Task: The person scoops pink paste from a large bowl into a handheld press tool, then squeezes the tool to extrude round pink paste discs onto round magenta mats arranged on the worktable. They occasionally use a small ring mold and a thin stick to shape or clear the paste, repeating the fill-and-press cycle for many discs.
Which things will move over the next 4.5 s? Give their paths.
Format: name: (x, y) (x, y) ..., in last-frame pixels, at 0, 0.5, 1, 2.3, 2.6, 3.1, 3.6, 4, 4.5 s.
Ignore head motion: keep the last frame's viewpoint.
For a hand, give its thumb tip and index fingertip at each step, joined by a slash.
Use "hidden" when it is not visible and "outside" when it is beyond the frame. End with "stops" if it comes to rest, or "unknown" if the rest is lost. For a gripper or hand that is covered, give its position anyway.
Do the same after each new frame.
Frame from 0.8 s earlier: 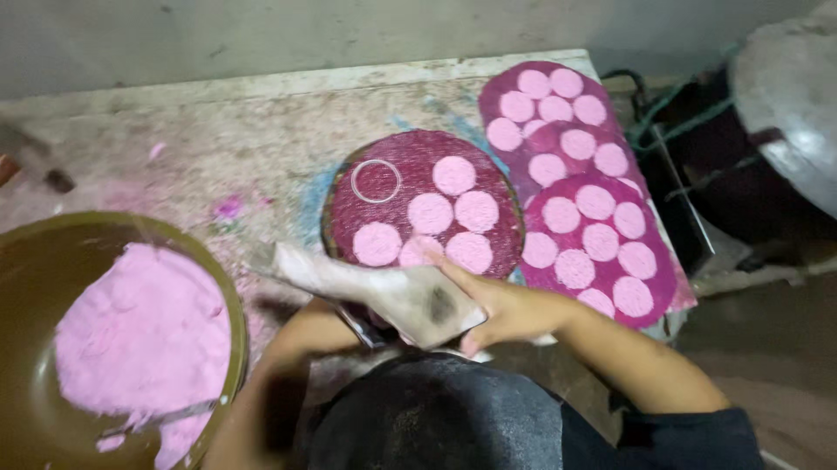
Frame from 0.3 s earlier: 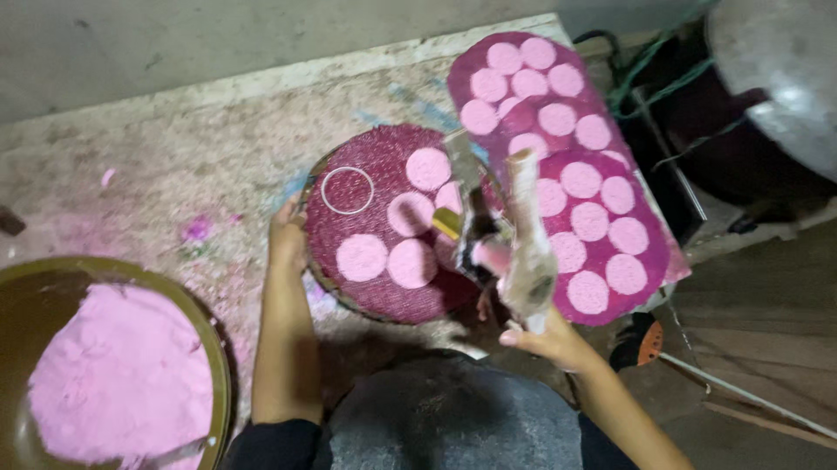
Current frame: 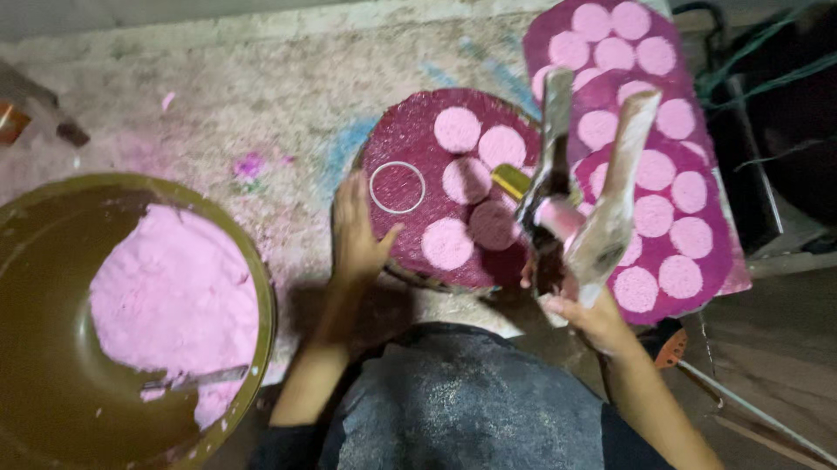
wooden hand press with brass nozzle: (578, 222) (596, 228) (602, 218) (482, 245) (480, 200) (466, 199) (437, 188) (453, 177) (446, 183)
small white ring mold: (398, 187) (403, 193) (407, 192) hidden (430, 223) stops
round dark magenta mat: (458, 187) (457, 170) (467, 160) (471, 188) stops
round woven bamboo tray: (456, 193) (454, 175) (464, 166) (465, 193) stops
left hand: (392, 225)/(354, 180) (410, 235)/(380, 213) (408, 229)/(410, 217) (349, 160)/(422, 113) (369, 143)/(384, 125) (370, 143)/(381, 139) (342, 126)/(357, 130) (360, 119)/(380, 122) (364, 125)/(394, 122)
right hand: (550, 305)/(544, 249) (561, 310)/(555, 264) (566, 297)/(561, 251) (555, 250)/(505, 286) (539, 206)/(523, 256) (513, 212)/(534, 261) (484, 214)/(499, 248) (500, 200)/(514, 235) (499, 216)/(488, 221)

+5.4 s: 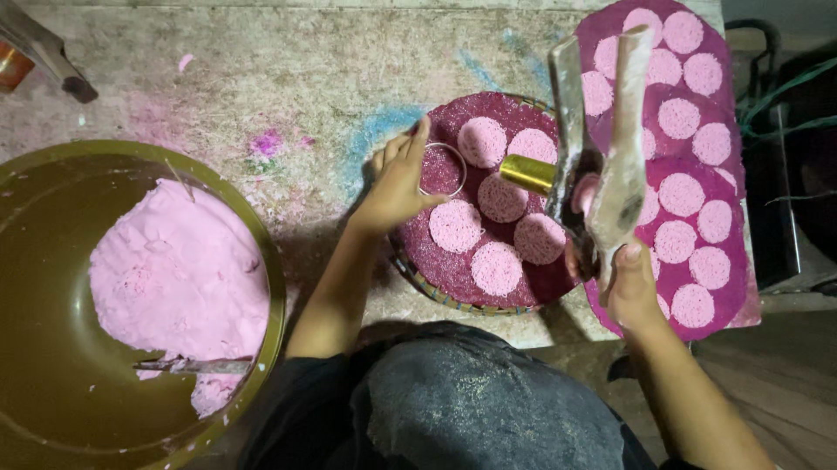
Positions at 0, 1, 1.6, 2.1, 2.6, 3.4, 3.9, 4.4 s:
wooden hand press with brass nozzle: (595, 189) (465, 146) (459, 140) (462, 117) (493, 106) (589, 169) (603, 184) (627, 191)
left hand: (449, 198)/(424, 118) (350, 89)/(379, 106) (340, 77)/(375, 93) (346, 46)/(386, 59) (401, 164)/(411, 143) (447, 188)/(447, 183) (414, 159)/(421, 154) (426, 200)/(448, 128)
right hand: (638, 250)/(575, 230) (504, 152)/(525, 178) (495, 146)/(512, 173) (503, 128)/(510, 144) (534, 135)/(522, 168) (617, 213)/(568, 224) (627, 232)/(577, 235) (639, 245)/(587, 246)

